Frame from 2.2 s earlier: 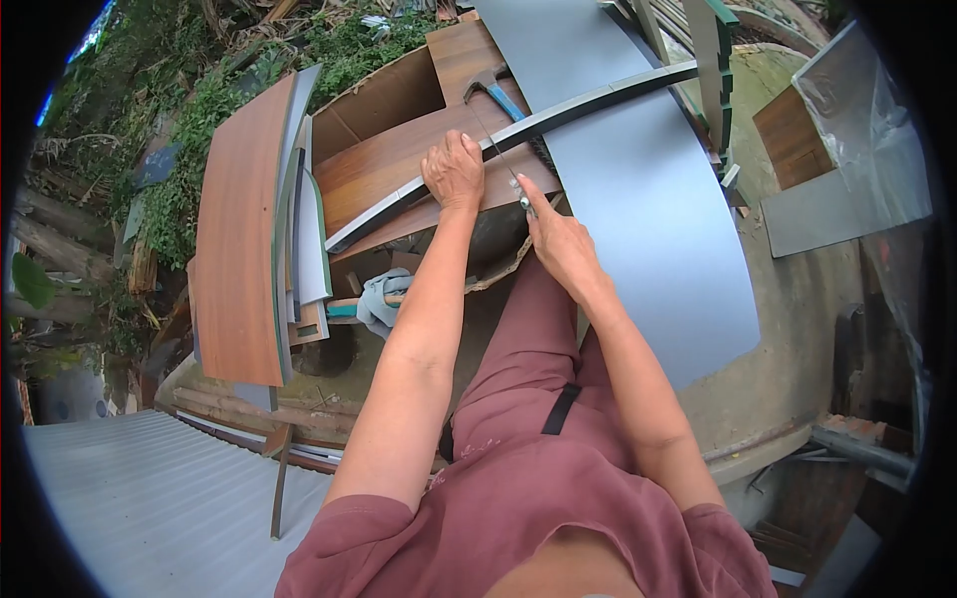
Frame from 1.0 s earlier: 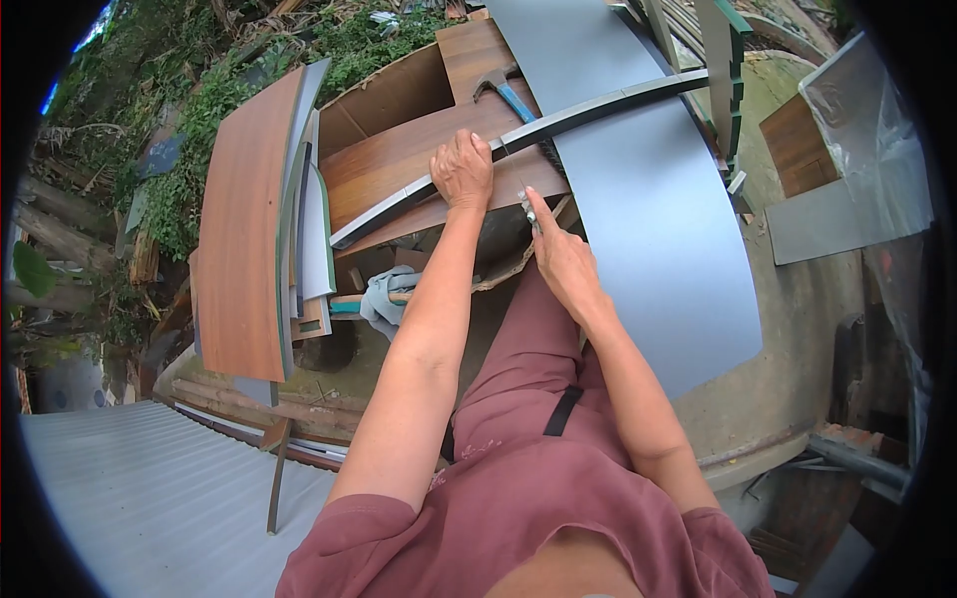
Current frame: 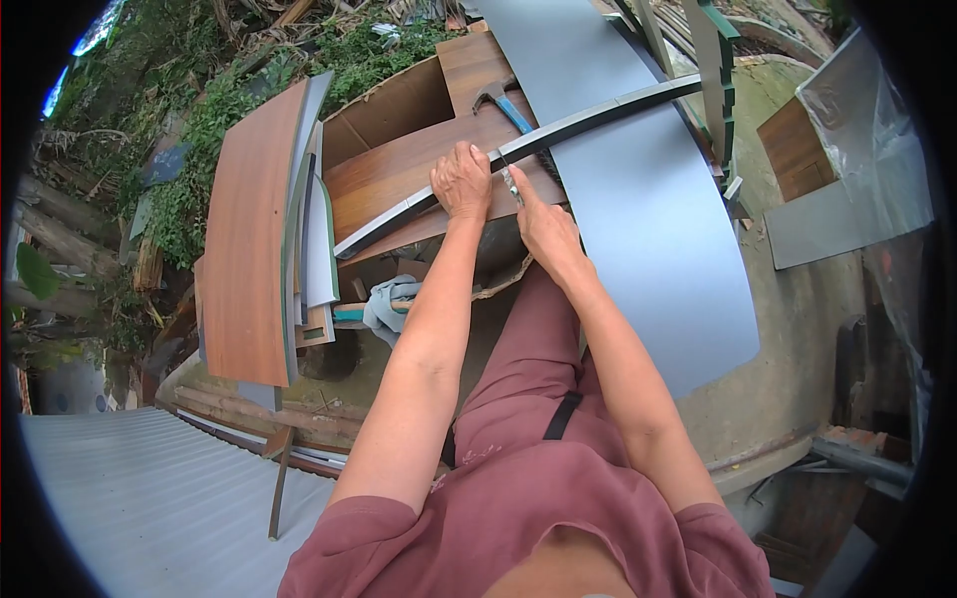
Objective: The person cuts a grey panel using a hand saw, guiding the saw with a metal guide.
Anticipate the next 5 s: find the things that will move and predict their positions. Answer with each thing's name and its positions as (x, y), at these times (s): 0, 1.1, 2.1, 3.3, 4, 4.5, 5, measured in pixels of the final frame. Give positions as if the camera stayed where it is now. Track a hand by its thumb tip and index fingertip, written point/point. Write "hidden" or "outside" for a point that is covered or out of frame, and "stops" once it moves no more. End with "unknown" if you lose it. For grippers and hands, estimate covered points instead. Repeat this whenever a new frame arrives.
small hand saw: (507, 176) (529, 219) (522, 204) (512, 184) (522, 207) (520, 199) (513, 185)
right hand: (522, 208)/(518, 167) (543, 255)/(540, 209) (537, 237)/(533, 192) (527, 216)/(522, 173) (535, 243)/(535, 196) (535, 235)/(532, 191) (528, 219)/(525, 175)

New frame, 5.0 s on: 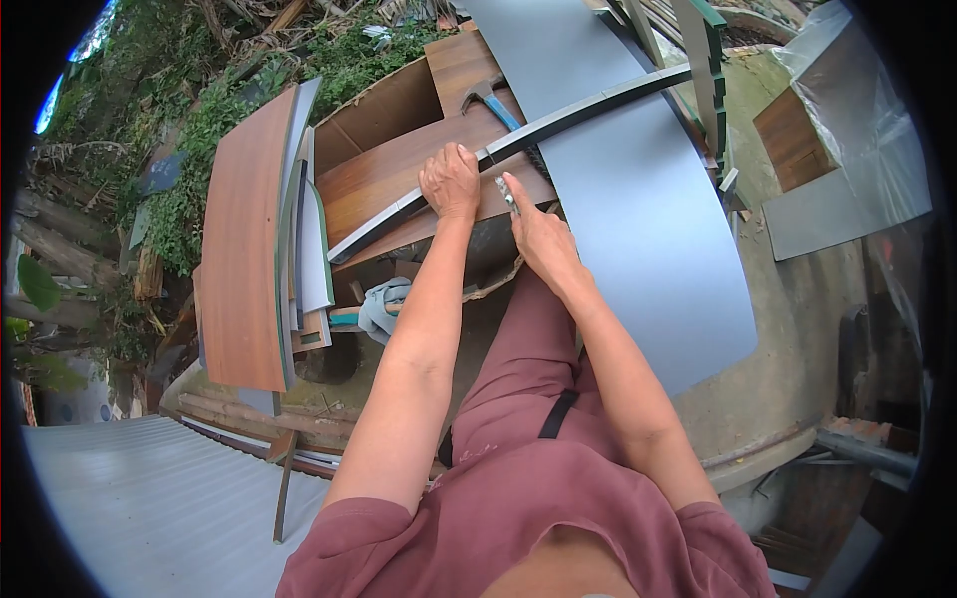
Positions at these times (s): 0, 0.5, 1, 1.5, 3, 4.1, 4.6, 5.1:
small hand saw: (501, 184) (511, 208) (499, 183) (507, 194) (498, 179) (514, 209) (516, 209) (526, 216)
right hand: (517, 218)/(512, 174) (528, 243)/(523, 197) (516, 216)/(512, 173) (522, 225)/(517, 182) (514, 211)/(508, 169) (536, 239)/(526, 196) (534, 242)/(527, 197) (546, 248)/(538, 205)

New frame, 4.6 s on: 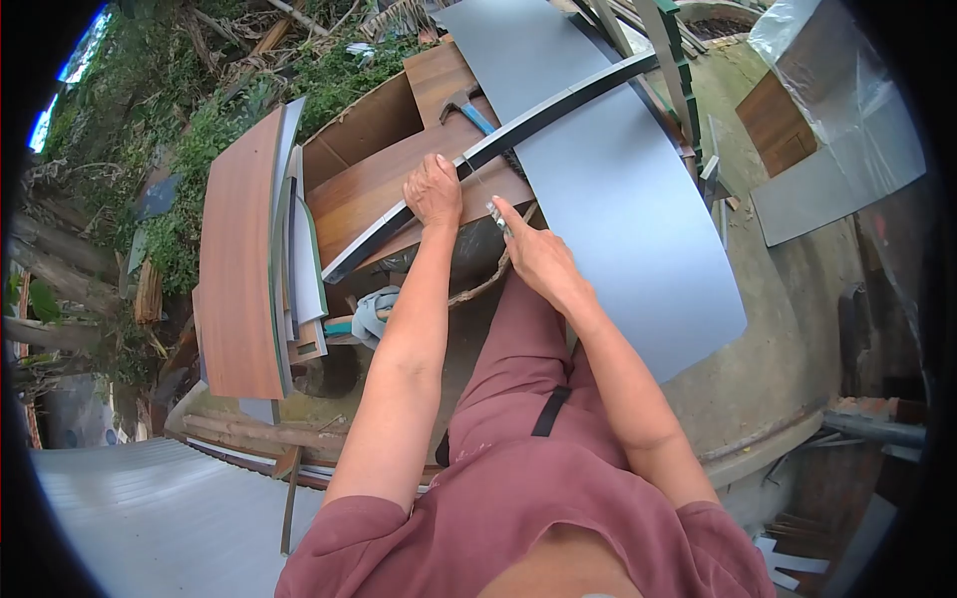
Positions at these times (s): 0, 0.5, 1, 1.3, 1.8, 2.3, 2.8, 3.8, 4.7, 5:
small hand saw: (492, 209) (502, 215) (504, 213) (509, 228) (507, 227) (507, 224) (499, 213) (488, 198) (508, 230) (482, 194)
right hand: (512, 239)/(502, 197) (524, 245)/(512, 203) (523, 242)/(512, 200) (530, 259)/(520, 217) (527, 257)/(516, 216) (531, 254)/(518, 214) (517, 244)/(508, 201) (508, 229)/(497, 190) (528, 264)/(521, 222) (501, 219)/(491, 181)

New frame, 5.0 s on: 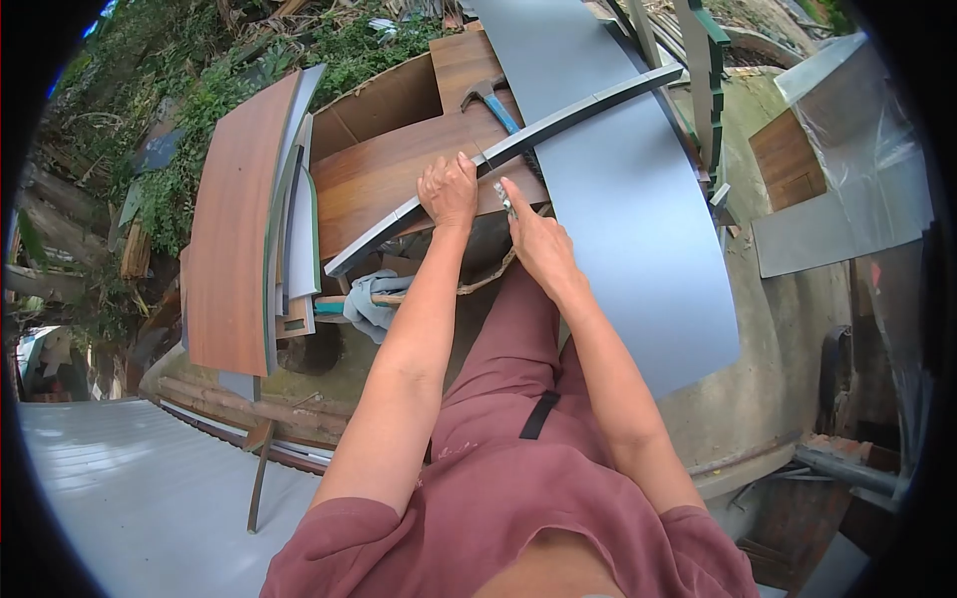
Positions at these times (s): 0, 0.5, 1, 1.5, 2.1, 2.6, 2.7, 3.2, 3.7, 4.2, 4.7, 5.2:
small hand saw: (499, 190) (512, 210) (523, 234) (507, 201) (506, 200) (521, 231) (523, 228) (509, 205) (518, 219) (516, 212) (519, 221) (508, 201)
right hand: (515, 218)/(510, 178) (529, 241)/(526, 196) (539, 271)/(536, 226) (522, 234)/(520, 191) (520, 232)/(518, 190) (538, 268)/(536, 223) (539, 264)/(538, 218) (522, 240)/(522, 196) (533, 253)/(532, 209) (529, 246)/(529, 202) (536, 255)/(536, 211) (522, 235)/(520, 192)

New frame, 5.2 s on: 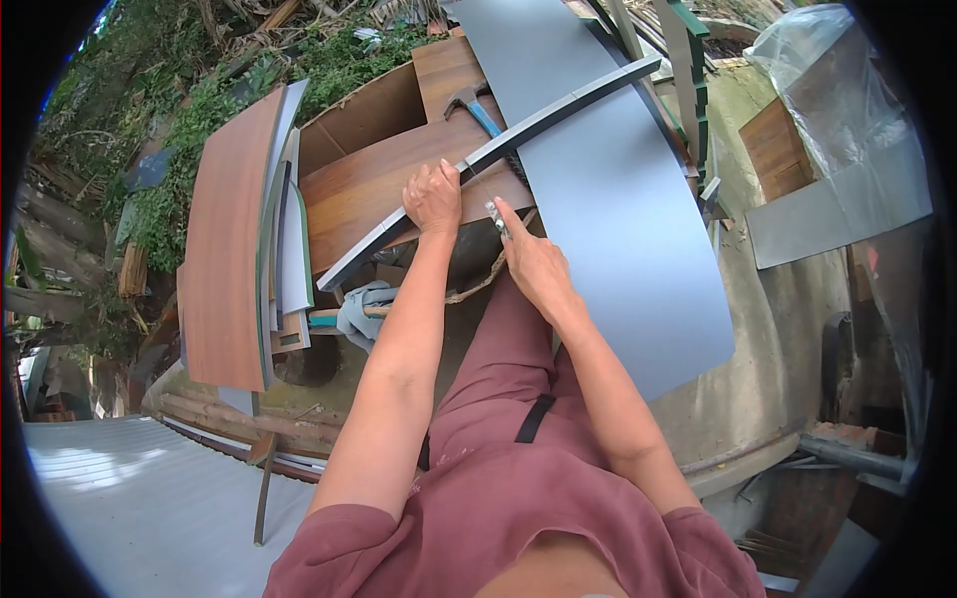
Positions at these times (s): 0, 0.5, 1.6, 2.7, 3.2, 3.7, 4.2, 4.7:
small hand saw: (492, 209) (489, 204) (485, 197) (482, 192) (498, 218) (500, 225) (487, 203) (496, 221)
right hand: (507, 243)/(503, 199) (506, 237)/(502, 194) (500, 227)/(497, 187) (495, 222)/(492, 182) (514, 251)/(511, 206) (516, 259)/(514, 214) (500, 234)/(501, 194) (510, 256)/(511, 212)

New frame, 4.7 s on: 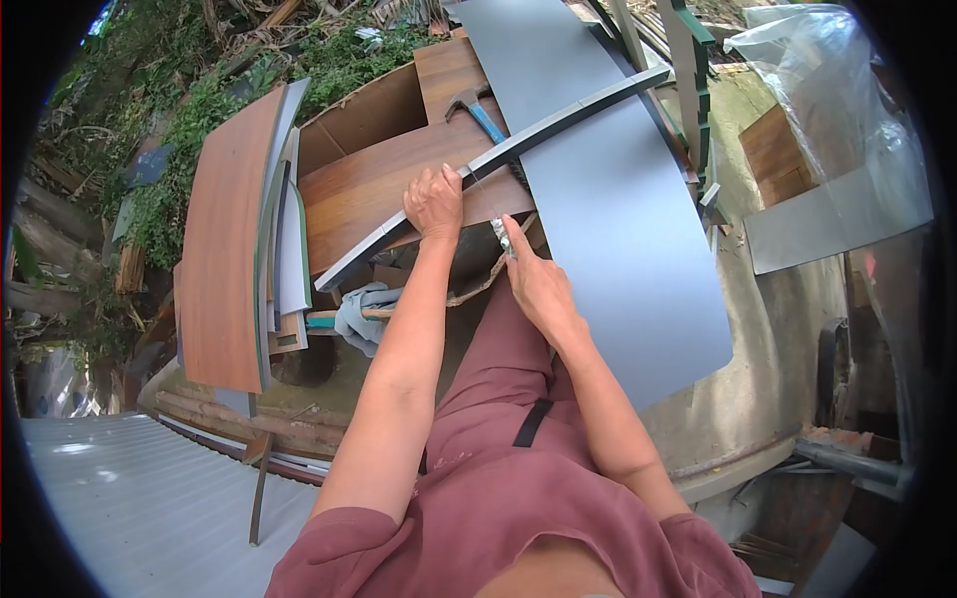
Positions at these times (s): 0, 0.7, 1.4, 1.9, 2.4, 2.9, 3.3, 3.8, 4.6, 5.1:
small hand saw: (498, 227) (494, 204) (498, 219) (485, 195) (508, 230) (478, 185) (504, 226) (512, 230) (503, 247) (485, 269)
long narrow grey strip: (481, 166) (470, 157) (473, 160) (472, 160) (472, 159) (476, 161) (476, 163) (477, 167) (475, 163) (471, 187)
left hand: (446, 168)/(440, 184) (440, 160)/(436, 177) (442, 163)/(438, 179) (443, 161)/(437, 177) (441, 162)/(436, 178) (444, 165)/(438, 182) (443, 163)/(438, 181) (444, 169)/(438, 185) (444, 171)/(440, 184) (435, 192)/(432, 203)
right hand: (511, 262)/(513, 219) (508, 235)/(507, 195) (516, 252)/(514, 212) (500, 225)/(498, 186) (526, 262)/(524, 220) (495, 214)/(492, 177) (518, 261)/(518, 218) (535, 263)/(530, 223) (510, 282)/(518, 237) (502, 304)/(508, 262)

